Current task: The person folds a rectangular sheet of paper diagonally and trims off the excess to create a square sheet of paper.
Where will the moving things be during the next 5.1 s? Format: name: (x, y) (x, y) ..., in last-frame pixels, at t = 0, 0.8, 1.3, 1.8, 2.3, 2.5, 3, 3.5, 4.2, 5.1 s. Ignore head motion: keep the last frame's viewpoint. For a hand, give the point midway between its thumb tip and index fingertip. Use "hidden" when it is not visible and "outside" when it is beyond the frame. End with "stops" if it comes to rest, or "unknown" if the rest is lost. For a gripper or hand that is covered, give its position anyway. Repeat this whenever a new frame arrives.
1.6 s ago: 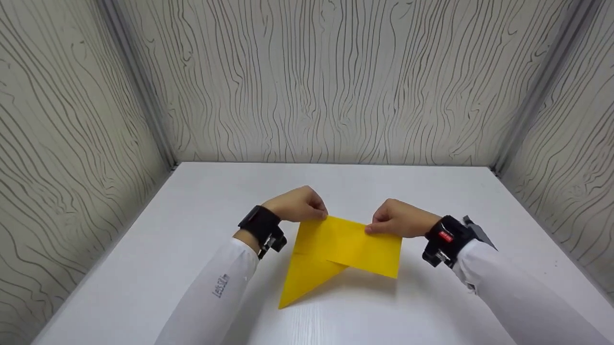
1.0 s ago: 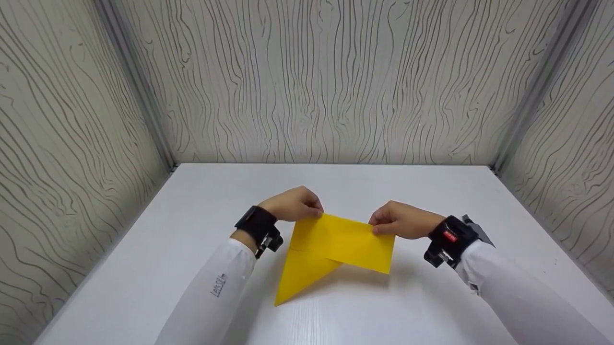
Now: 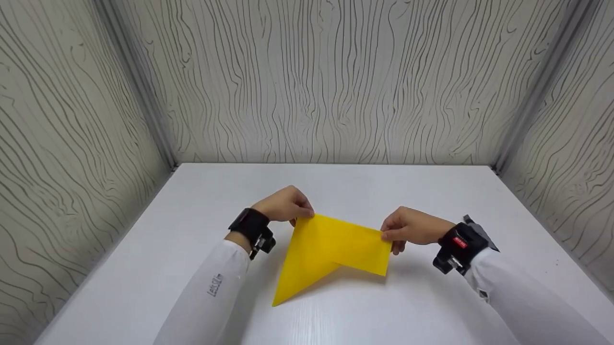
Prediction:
folded yellow paper sheet: (324, 247) (325, 247) (341, 237) (344, 240) (344, 240) (339, 238) (339, 238) (339, 238) (337, 238) (330, 236)
gray and black utility knife: (483, 237) (483, 237) (483, 237) (483, 237) (483, 237) (483, 237) (483, 237) (484, 242) (460, 251) (425, 265)
left hand: (321, 224) (319, 220) (333, 236) (334, 253) (335, 255) (332, 254) (332, 253) (331, 254) (329, 254) (326, 252)
right hand: (388, 250) (397, 262) (400, 262) (403, 270) (412, 266) (432, 256) (474, 240) (487, 251) (458, 256) (424, 282)

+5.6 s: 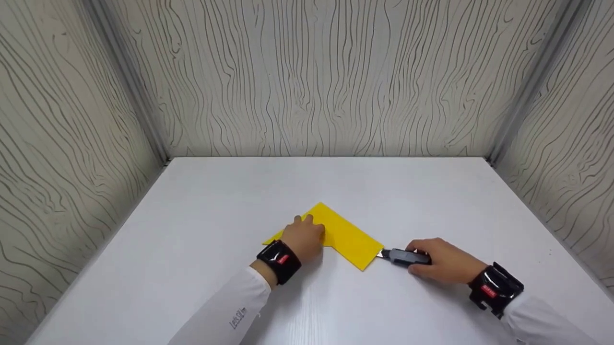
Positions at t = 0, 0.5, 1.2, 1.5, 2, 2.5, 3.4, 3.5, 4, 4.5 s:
left hand: (328, 246) (352, 246) (355, 251) stops

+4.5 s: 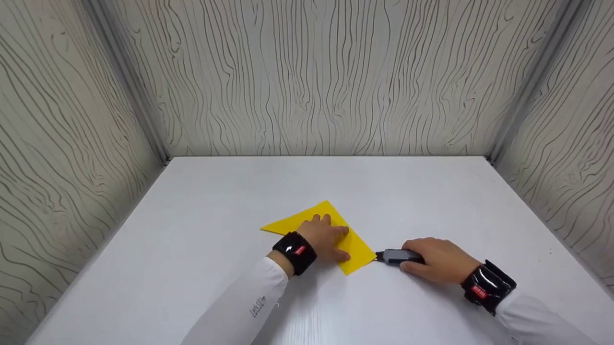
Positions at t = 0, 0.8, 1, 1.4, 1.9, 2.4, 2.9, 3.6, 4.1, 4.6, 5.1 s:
right hand: (407, 271) (400, 273) (400, 275) (403, 271) (400, 273) (400, 271) (399, 270) (397, 268) stops

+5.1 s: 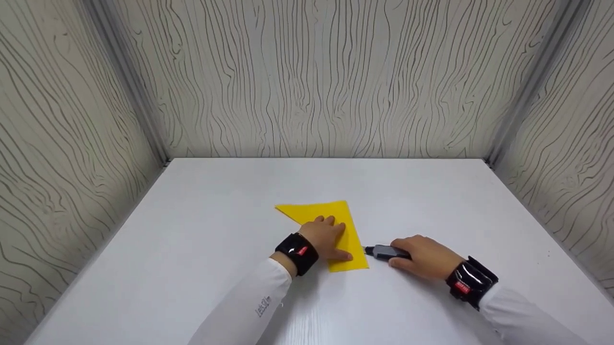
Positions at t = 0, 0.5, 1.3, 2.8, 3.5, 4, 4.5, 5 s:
gray and black utility knife: (399, 254) (399, 253) (396, 250) (394, 245) (393, 244) (393, 243) (390, 241) (388, 240)
right hand: (396, 266) (396, 264) (393, 261) (392, 258) (391, 256) (390, 255) (388, 254) (385, 251)

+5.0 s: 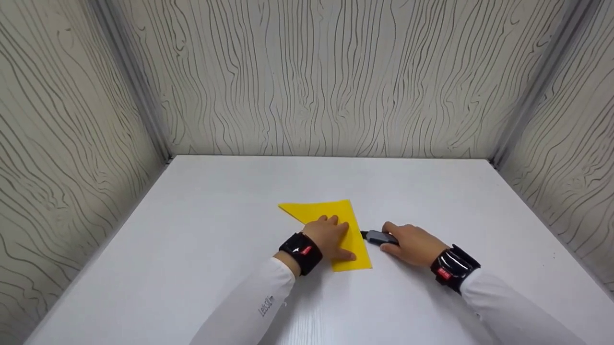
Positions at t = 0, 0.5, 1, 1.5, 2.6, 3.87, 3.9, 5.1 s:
folded yellow paper sheet: (333, 224) (332, 224) (331, 233) stops
left hand: (359, 249) (359, 250) (358, 259) stops
right hand: (388, 251) (389, 251) (392, 260) (392, 266) (391, 262) (388, 258) stops

